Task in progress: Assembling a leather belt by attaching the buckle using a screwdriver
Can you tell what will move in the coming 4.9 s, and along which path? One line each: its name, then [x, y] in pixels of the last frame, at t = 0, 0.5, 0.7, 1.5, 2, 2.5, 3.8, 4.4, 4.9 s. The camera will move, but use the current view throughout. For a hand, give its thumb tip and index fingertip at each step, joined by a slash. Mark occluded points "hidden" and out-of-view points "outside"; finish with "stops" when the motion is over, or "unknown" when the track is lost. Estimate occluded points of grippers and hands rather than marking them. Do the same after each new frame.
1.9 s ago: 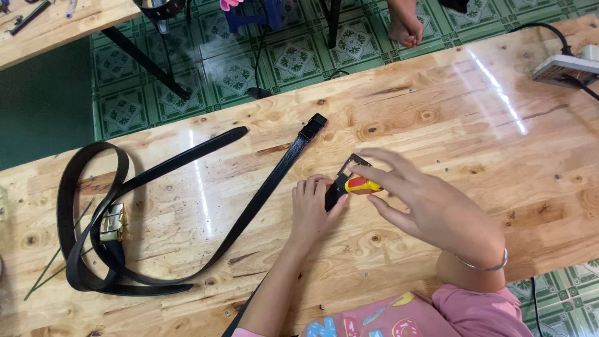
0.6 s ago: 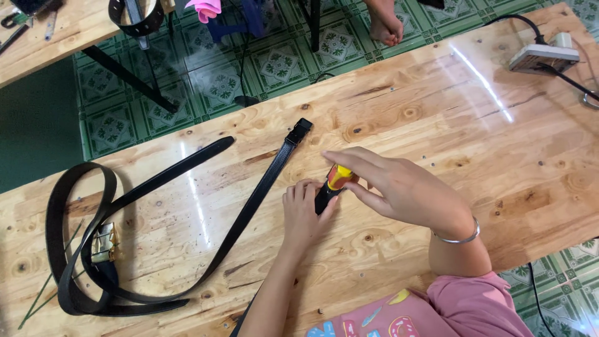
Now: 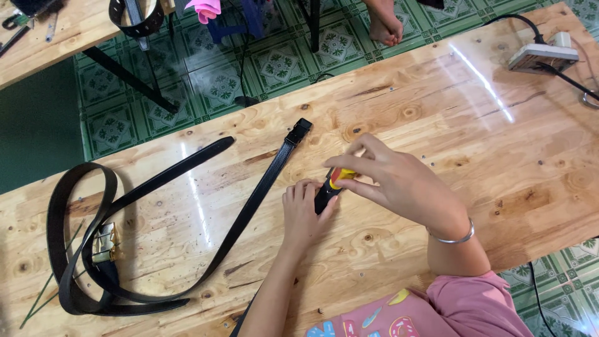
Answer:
yellow and red screwdriver: [342, 175] [345, 176] [348, 183] [346, 173] [351, 164] [351, 166] [344, 177] [339, 177] [336, 175]
right hand: [342, 182]/[331, 166] [347, 185]/[328, 165] [345, 193]/[328, 167] [352, 190]/[329, 153] [356, 178]/[335, 136] [360, 176]/[339, 133] [348, 187]/[329, 159] [343, 184]/[327, 170] [344, 187]/[325, 172]

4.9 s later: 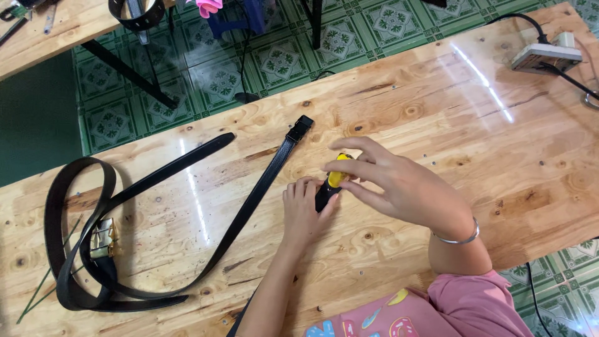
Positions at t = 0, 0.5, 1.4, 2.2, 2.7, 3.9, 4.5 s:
yellow and red screwdriver: [339, 172] [342, 181] [344, 191] [346, 184] [349, 180] [347, 175] [349, 174]
right hand: [346, 185]/[327, 170] [350, 191]/[326, 176] [349, 204]/[321, 183] [357, 197]/[331, 171] [357, 192]/[334, 166] [352, 179]/[335, 165] [357, 183]/[334, 157]

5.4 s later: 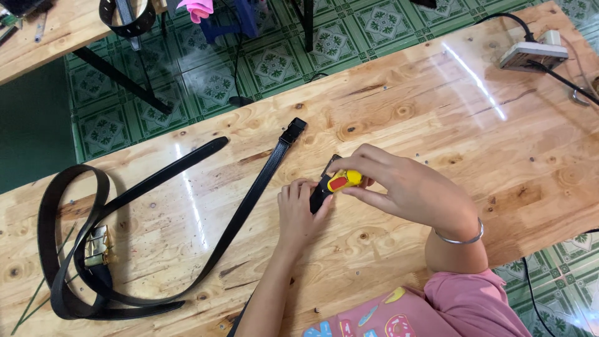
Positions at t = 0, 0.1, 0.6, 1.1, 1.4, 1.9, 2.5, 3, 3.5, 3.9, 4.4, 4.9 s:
left hand: [331, 196]/[315, 186] [330, 197]/[315, 186] [331, 197]/[315, 185] [331, 197]/[316, 186] [331, 197]/[315, 187] [336, 328]/[362, 318] outside outside outside outside outside outside
right hand: [346, 191]/[329, 171] [342, 197]/[331, 183] [339, 191]/[330, 177] [339, 190]/[328, 180] [340, 194]/[326, 178] [350, 187]/[329, 167] [349, 198]/[327, 178] stops

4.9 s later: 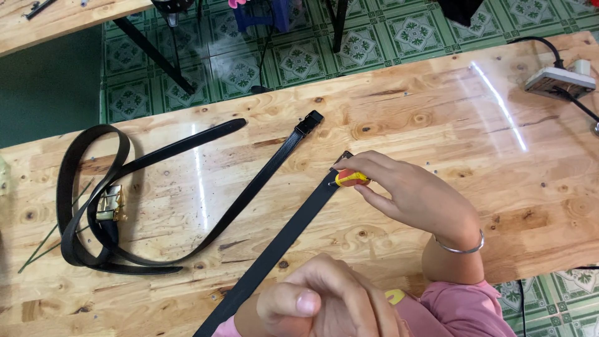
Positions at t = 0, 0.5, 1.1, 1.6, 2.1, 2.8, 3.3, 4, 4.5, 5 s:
yellow and red screwdriver: [351, 178] [351, 178] [354, 171] [348, 169] [345, 169] [342, 175] [342, 173] [346, 171] [347, 170] [347, 165]
left hand: [315, 306]/outside [305, 308]/outside [269, 166]/[277, 169] [342, 204]/[326, 176] [335, 191]/[322, 178] stops
right hand: [357, 187]/[336, 166] [357, 187]/[337, 165] [366, 179]/[345, 148] [354, 175]/[338, 161] [348, 181]/[335, 162] [345, 183]/[327, 168] [348, 185]/[328, 164] [349, 184]/[330, 160] [354, 181]/[336, 153] [343, 173]/[332, 157]

